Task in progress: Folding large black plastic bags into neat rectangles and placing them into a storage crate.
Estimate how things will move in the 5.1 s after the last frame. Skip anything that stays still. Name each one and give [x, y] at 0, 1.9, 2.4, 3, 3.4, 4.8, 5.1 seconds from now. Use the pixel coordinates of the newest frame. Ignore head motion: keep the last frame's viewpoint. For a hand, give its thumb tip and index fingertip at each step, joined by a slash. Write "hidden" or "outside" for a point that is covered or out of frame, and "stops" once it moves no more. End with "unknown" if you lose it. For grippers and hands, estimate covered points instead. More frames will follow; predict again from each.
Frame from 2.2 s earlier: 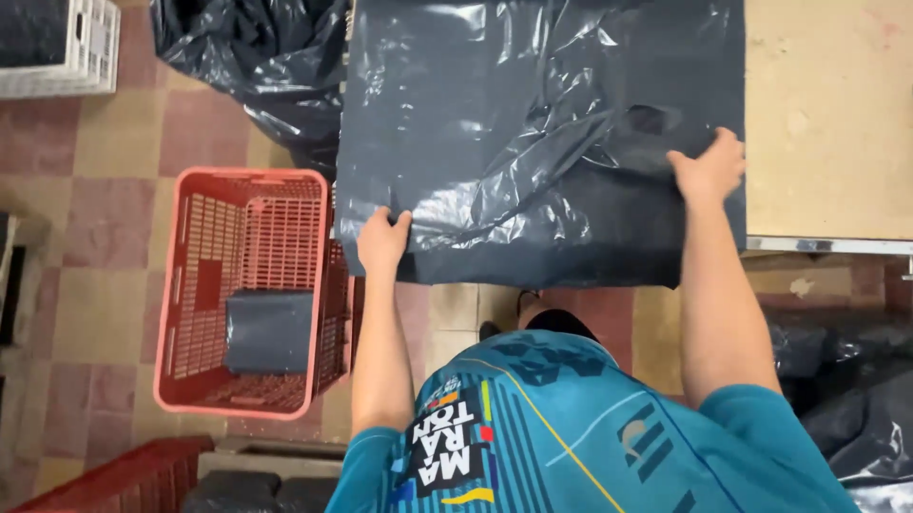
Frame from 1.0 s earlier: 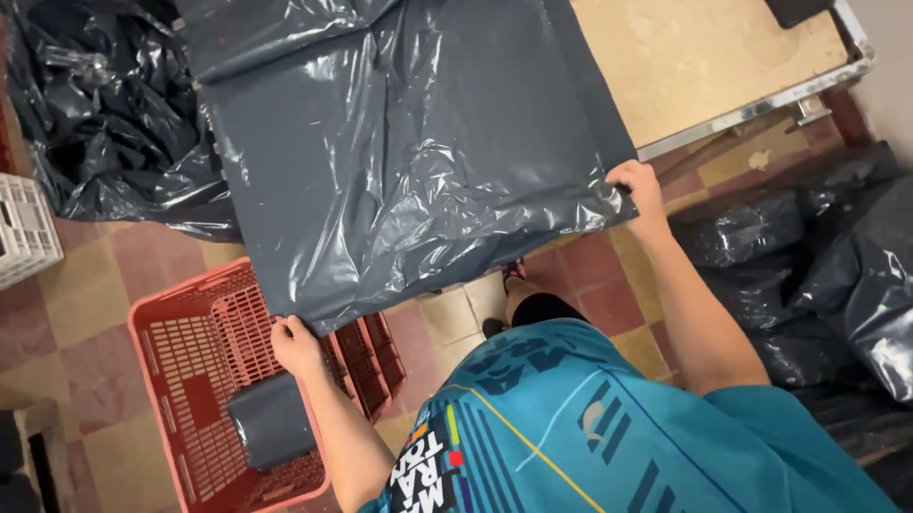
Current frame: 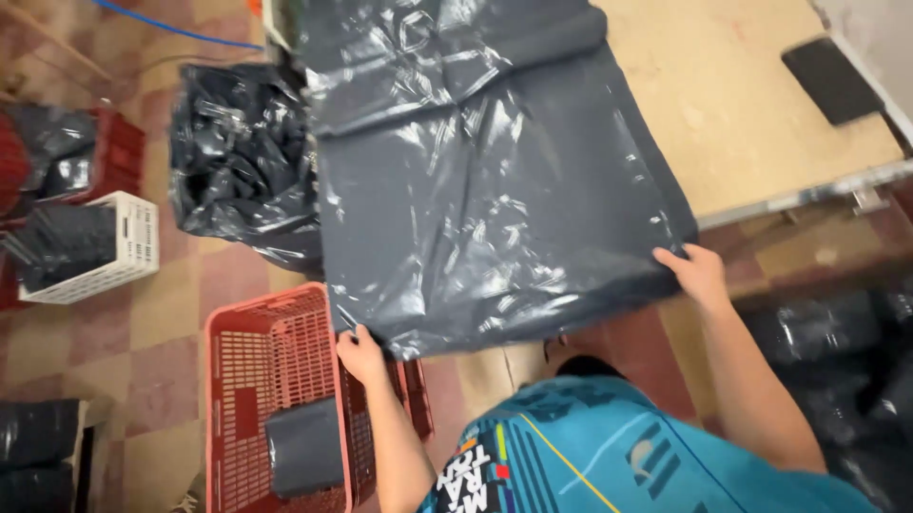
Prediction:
stack of large black plastic bags: [478, 157] [527, 188] [510, 79] [510, 91] [508, 103] [526, 132] [526, 108]
left hand: [359, 325]/[359, 336] [321, 280]/[333, 244] [366, 226]/[371, 233] [381, 239]/[386, 239] [379, 250]/[388, 248] [504, 119]/[487, 98] [485, 17]/outside
right hand: [651, 251]/[667, 250] [870, 49]/[863, 57] [687, 118]/[707, 132] [709, 154]/[701, 151] [702, 144]/[688, 146] [535, 124]/[524, 93] [517, 101]/[516, 70]

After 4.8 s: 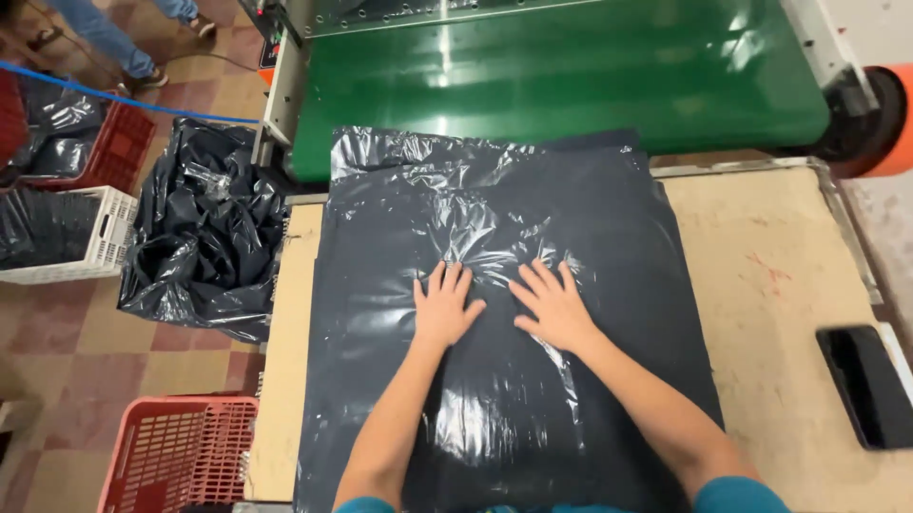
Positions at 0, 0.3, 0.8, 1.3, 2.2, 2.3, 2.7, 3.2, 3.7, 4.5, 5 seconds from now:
stack of large black plastic bags: [502, 328] [509, 300] [506, 295] [518, 255] [510, 289] [508, 291] [508, 295] [511, 361] [515, 372] [519, 348] [518, 393]
left hand: [482, 305]/[469, 273] [487, 182]/[494, 164] [496, 158]/[495, 148] [465, 80]/[480, 88] [492, 281]/[487, 254] [492, 281]/[491, 260] [466, 276]/[465, 254] [350, 323]/[344, 331] [307, 320]/[308, 310] [319, 284]/[317, 283] [372, 484]/[362, 464]
right hand: [514, 322]/[510, 284] [500, 288]/[508, 252] [528, 240]/[533, 211] [577, 96]/[574, 89] [614, 191]/[643, 187] [614, 193]/[632, 178] [630, 203]/[644, 203] [667, 307]/[658, 308] [673, 300]/[667, 300] unknown

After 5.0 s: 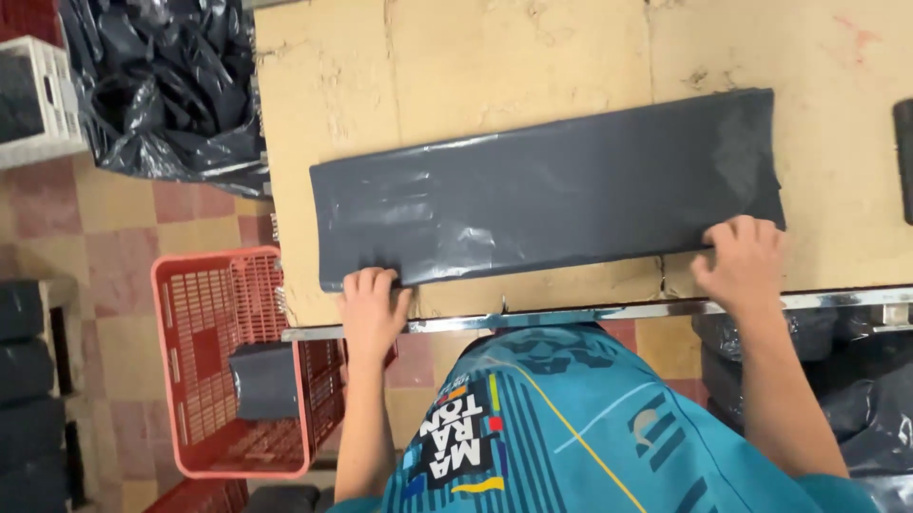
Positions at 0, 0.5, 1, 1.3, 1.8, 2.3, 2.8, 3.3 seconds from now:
stack of large black plastic bags: [549, 192] [547, 188] [546, 208] [546, 209] [544, 218] [583, 188] [624, 190] [643, 195]
left hand: [408, 290]/[395, 274] [434, 248]/[397, 211] [494, 197]/[469, 152] [395, 244]/[356, 217] [437, 315]/[425, 317] [466, 196]/[478, 216] [515, 190]/[502, 202] [537, 188]/[513, 192]
right hand: [704, 254]/[708, 240] [600, 212]/[635, 165] [554, 170]/[573, 124] [670, 164]/[715, 142] [465, 302]/[455, 274] [590, 272]/[582, 275] [615, 277]/[605, 271] [590, 298]/[601, 293]

